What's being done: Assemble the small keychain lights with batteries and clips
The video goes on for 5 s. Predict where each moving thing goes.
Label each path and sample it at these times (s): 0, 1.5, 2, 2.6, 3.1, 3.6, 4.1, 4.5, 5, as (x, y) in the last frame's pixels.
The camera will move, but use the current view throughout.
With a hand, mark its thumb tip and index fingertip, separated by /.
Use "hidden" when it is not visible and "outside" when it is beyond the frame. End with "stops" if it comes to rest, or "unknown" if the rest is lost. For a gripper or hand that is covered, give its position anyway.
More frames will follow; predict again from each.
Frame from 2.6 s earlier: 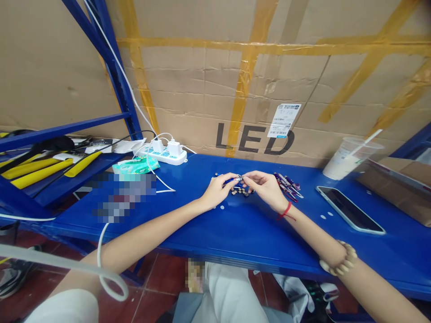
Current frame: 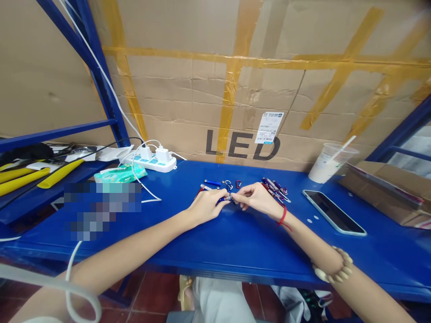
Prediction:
blue keychain light: (224, 198) (222, 197) (222, 194) (204, 177) (201, 170) (202, 171) (223, 190) hidden hidden
left hand: (228, 201)/(227, 201) (226, 199)/(227, 201) (228, 196)/(230, 195) (212, 174)/(212, 172) (211, 169)/(207, 169) (214, 172)/(208, 170) (225, 195)/(228, 191) stops
right hand: (229, 199)/(236, 203) (230, 197)/(233, 202) (229, 195)/(233, 201) (240, 193)/(247, 198) (235, 197)/(235, 194) (233, 193)/(236, 192) (232, 194)/(231, 192) (235, 190)/(231, 187) (235, 192)/(232, 194)

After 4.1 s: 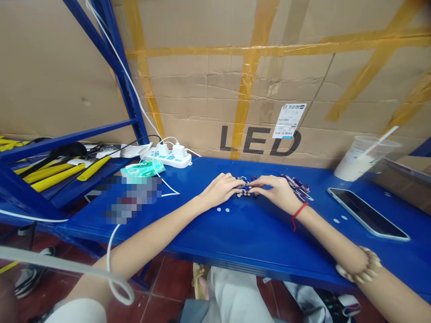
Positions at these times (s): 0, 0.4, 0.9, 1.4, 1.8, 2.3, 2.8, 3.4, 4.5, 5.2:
blue keychain light: (240, 186) hidden hidden hidden (242, 184) (243, 191) (234, 180) (229, 175) (236, 185) (234, 183)
small silver end cap: hidden hidden hidden hidden hidden (248, 193) (233, 254) hidden hidden hidden
left hand: (242, 191)/(245, 187) (242, 187)/(246, 183) (245, 189)/(245, 186) (246, 191)/(245, 188) (244, 187)/(244, 184) (244, 192)/(246, 192) (241, 182)/(241, 183) (235, 174)/(235, 174) (249, 187)/(245, 183) (244, 186)/(241, 182)
right hand: (250, 189)/(248, 188) (253, 186)/(248, 182) (252, 187)/(249, 190) (250, 185)/(249, 186) (250, 183)/(248, 184) (247, 192)/(251, 195) (246, 189)/(245, 188) (250, 187)/(249, 187) (246, 198)/(248, 190) (251, 193)/(249, 190)

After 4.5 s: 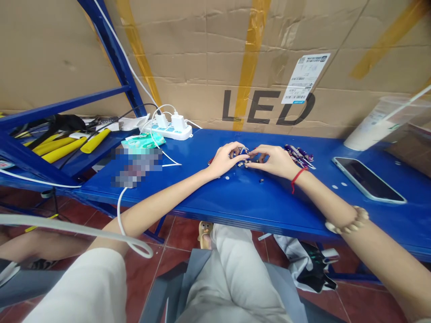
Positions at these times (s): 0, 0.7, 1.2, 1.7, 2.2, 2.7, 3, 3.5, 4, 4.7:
blue keychain light: (236, 153) (233, 152) (234, 152) (230, 149) (231, 151) (232, 150) (227, 155) (218, 163) (227, 165) (233, 165)
left hand: (249, 155)/(246, 151) (244, 154)/(242, 150) (243, 155)/(241, 151) (236, 151)/(236, 150) (238, 152)/(238, 151) (238, 151)/(240, 149) (241, 148)/(243, 146) (225, 161)/(224, 161) (232, 164)/(233, 163) (240, 168)/(241, 162)
right hand: (246, 165)/(248, 159) (251, 161)/(249, 160) (259, 157)/(254, 156) (254, 159)/(252, 158) (250, 160)/(252, 160) (252, 157)/(254, 157) (249, 155)/(253, 155) (249, 167)/(245, 167) (239, 180)/(236, 178) (241, 161)/(239, 161)

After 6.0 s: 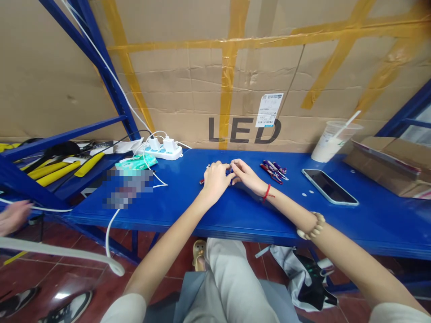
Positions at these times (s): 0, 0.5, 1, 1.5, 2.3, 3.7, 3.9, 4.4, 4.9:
blue keychain light: (230, 170) (235, 174) (234, 174) (235, 172) (235, 174) (212, 159) (214, 163) stops
small silver end cap: hidden (181, 173) hidden hidden (229, 177) (211, 154) (214, 159) (213, 159) (217, 159)
left hand: (234, 174)/(230, 171) (229, 187)/(225, 181) (205, 167)/(203, 161) (213, 161)/(217, 154) (230, 182)/(231, 174) (215, 162)/(221, 161) (216, 164)/(222, 167) (218, 162)/(218, 168) (228, 168)/(218, 169)
right hand: (231, 164)/(231, 167) (234, 162)/(234, 165) (232, 163)/(234, 165) (234, 161)/(234, 163) (235, 164)/(233, 164) (239, 167)/(234, 164) (236, 171)/(228, 168) (235, 171)/(236, 173) (227, 176)/(227, 168)

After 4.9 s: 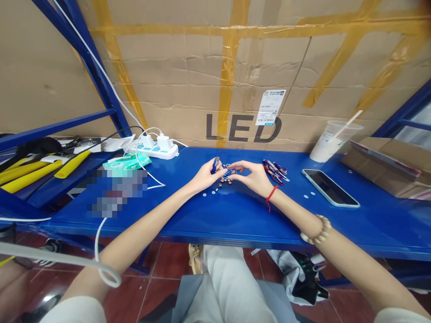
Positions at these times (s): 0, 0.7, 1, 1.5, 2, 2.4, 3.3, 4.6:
blue keychain light: (215, 166) (216, 167) (216, 166) (216, 167) (219, 165) (229, 169) (240, 167) (251, 165)
small silver end cap: (217, 160) (217, 159) (217, 159) (218, 160) (224, 163) (230, 166) hidden (245, 161)
left hand: (228, 170)/(218, 170) (230, 169)/(219, 170) (229, 165)/(220, 169) (227, 169)/(217, 171) (228, 164)/(222, 173) (233, 173)/(232, 175) (227, 174)/(221, 163) (224, 169)/(230, 164)
right hand: (227, 178)/(227, 169) (229, 180)/(223, 169) (230, 175)/(230, 168) (228, 180)/(223, 178) (236, 168)/(232, 170) (235, 170)/(230, 168) (241, 168)/(236, 170) (255, 169)/(253, 168)

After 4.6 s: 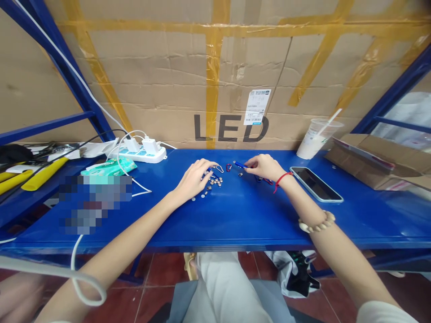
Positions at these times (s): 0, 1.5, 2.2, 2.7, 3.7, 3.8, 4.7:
blue keychain light: hidden (209, 169) (204, 165) (205, 167) (201, 166) (201, 167) (198, 169)
left hand: (213, 172)/(219, 166) (225, 170)/(217, 174) (217, 170)/(210, 170) (219, 169)/(209, 172) (220, 175)/(208, 167) (220, 175)/(208, 168) (215, 174)/(215, 174)
right hand: (244, 169)/(243, 168) (224, 178)/(220, 167) (224, 173)/(219, 171) (221, 175)/(217, 174) (221, 174)/(224, 170) (222, 175)/(224, 168) (224, 179)/(220, 181)

